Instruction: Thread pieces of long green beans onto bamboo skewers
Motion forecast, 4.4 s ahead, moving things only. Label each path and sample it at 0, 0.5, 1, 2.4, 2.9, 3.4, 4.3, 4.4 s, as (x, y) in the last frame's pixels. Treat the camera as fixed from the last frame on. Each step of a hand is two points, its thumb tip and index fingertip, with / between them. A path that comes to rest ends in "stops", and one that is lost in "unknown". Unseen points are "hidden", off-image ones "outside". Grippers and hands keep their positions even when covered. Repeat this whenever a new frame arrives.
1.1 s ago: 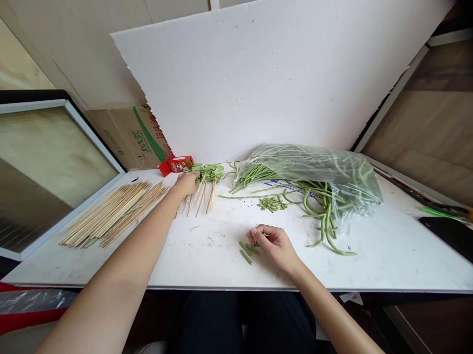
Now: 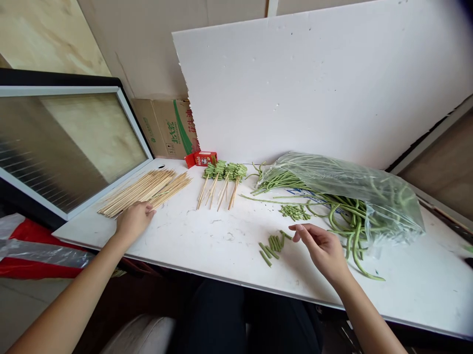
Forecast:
bamboo skewer: hidden hidden hidden (247, 226) (254, 234) stops
green bean piece: (286, 235) (286, 235) (286, 236) (298, 226) stops
left hand: (154, 210)/(153, 210) (151, 212)/(152, 211) (152, 212)/(152, 214) (217, 241)/(220, 243) (219, 246)/(223, 245) stops
right hand: (296, 226)/(294, 241) (295, 226)/(294, 241) (294, 227)/(293, 240) (300, 225)/(294, 223) stops

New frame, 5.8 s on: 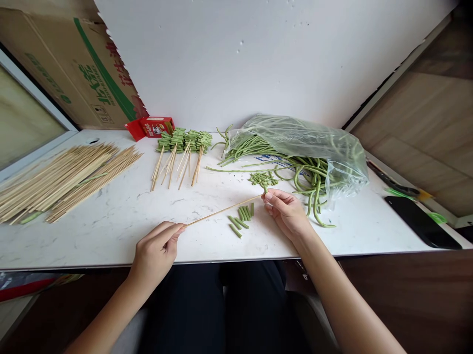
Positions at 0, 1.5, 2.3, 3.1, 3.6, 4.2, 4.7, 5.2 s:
green bean piece: (265, 194) (263, 194) (265, 193) (244, 206) (229, 216) (231, 202) stops
left hand: (178, 231)/(187, 228) (177, 229)/(185, 229) (174, 232)/(183, 232) (172, 234)/(182, 239) (177, 234)/(184, 240) (180, 233)/(185, 232) stops
right hand: (265, 194)/(265, 194) (267, 193)/(263, 193) (266, 194)/(264, 195) (243, 209)/(245, 215) (228, 221)/(230, 221) (254, 198)/(250, 199) (255, 215)/(251, 214) (254, 212)/(255, 210)

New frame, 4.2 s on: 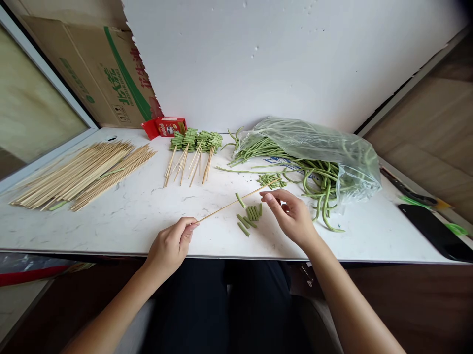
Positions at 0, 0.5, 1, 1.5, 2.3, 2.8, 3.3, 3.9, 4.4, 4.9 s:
green bean piece: (260, 210) (260, 210) (261, 210) (278, 188) (284, 188) (283, 191) (280, 193) (278, 194) (277, 192) (262, 194)
right hand: (264, 197)/(259, 199) (264, 215)/(259, 213) (262, 213)/(263, 210) (279, 191)/(274, 191) (284, 189)/(278, 195) (283, 188)/(279, 196) (280, 191)/(279, 201) (278, 193)/(276, 199) (278, 190)/(276, 195) (263, 197)/(261, 202)

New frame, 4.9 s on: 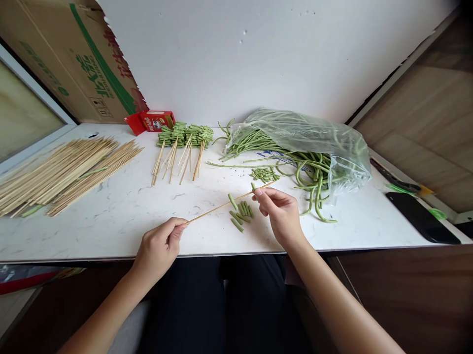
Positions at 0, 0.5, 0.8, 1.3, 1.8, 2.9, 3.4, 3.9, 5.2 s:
green bean piece: (253, 189) (246, 195) (235, 202) (235, 199) (232, 194) (234, 198) (234, 199) stops
green bean piece: (251, 210) hidden hidden hidden (249, 209) (271, 185) stops
right hand: (255, 191)/(253, 197) (248, 198)/(247, 200) (236, 207)/(236, 207) (244, 200)/(238, 202) (251, 215)/(250, 212) (274, 185)/(269, 182) (274, 184)/(270, 184) (274, 184)/(272, 188) (272, 183)/(272, 191)

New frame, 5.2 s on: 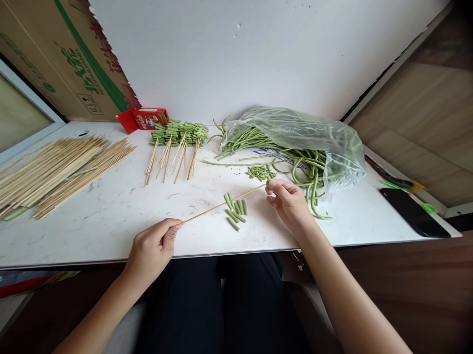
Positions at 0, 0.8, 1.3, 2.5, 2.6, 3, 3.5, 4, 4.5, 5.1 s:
green bean piece: (268, 185) (266, 183) (246, 195) (231, 194) (230, 192) (230, 192) (230, 193) (232, 195) stops
green bean piece: (245, 207) (245, 207) (245, 207) (245, 207) (245, 207) (245, 208) (244, 195) (265, 183) stops
right hand: (269, 181)/(269, 189) (267, 183)/(266, 188) (250, 194)/(250, 199) (245, 194)/(240, 195) (248, 198)/(244, 195) (249, 211)/(245, 209) (247, 200)/(248, 201) (270, 180)/(264, 183) (270, 181)/(264, 185) (270, 180)/(267, 188)

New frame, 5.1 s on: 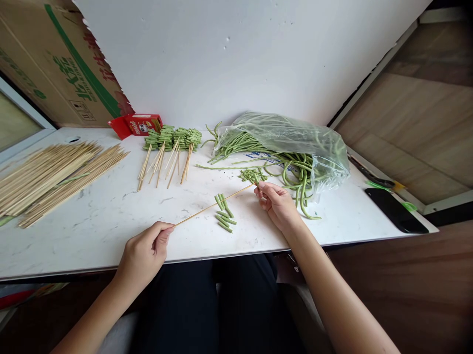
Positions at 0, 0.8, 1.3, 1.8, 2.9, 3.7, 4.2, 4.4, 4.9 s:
green bean piece: (257, 184) (252, 186) (230, 198) (227, 200) (226, 195) (227, 197) stops
green bean piece: (229, 211) (229, 211) (229, 211) hidden (235, 198) (257, 186) (256, 185) stops
right hand: (260, 182)/(258, 191) (254, 188)/(254, 194) (232, 202)/(232, 207) (228, 205)/(230, 207) (237, 199)/(235, 197) (259, 183)/(254, 186) (258, 183)/(256, 189) stops

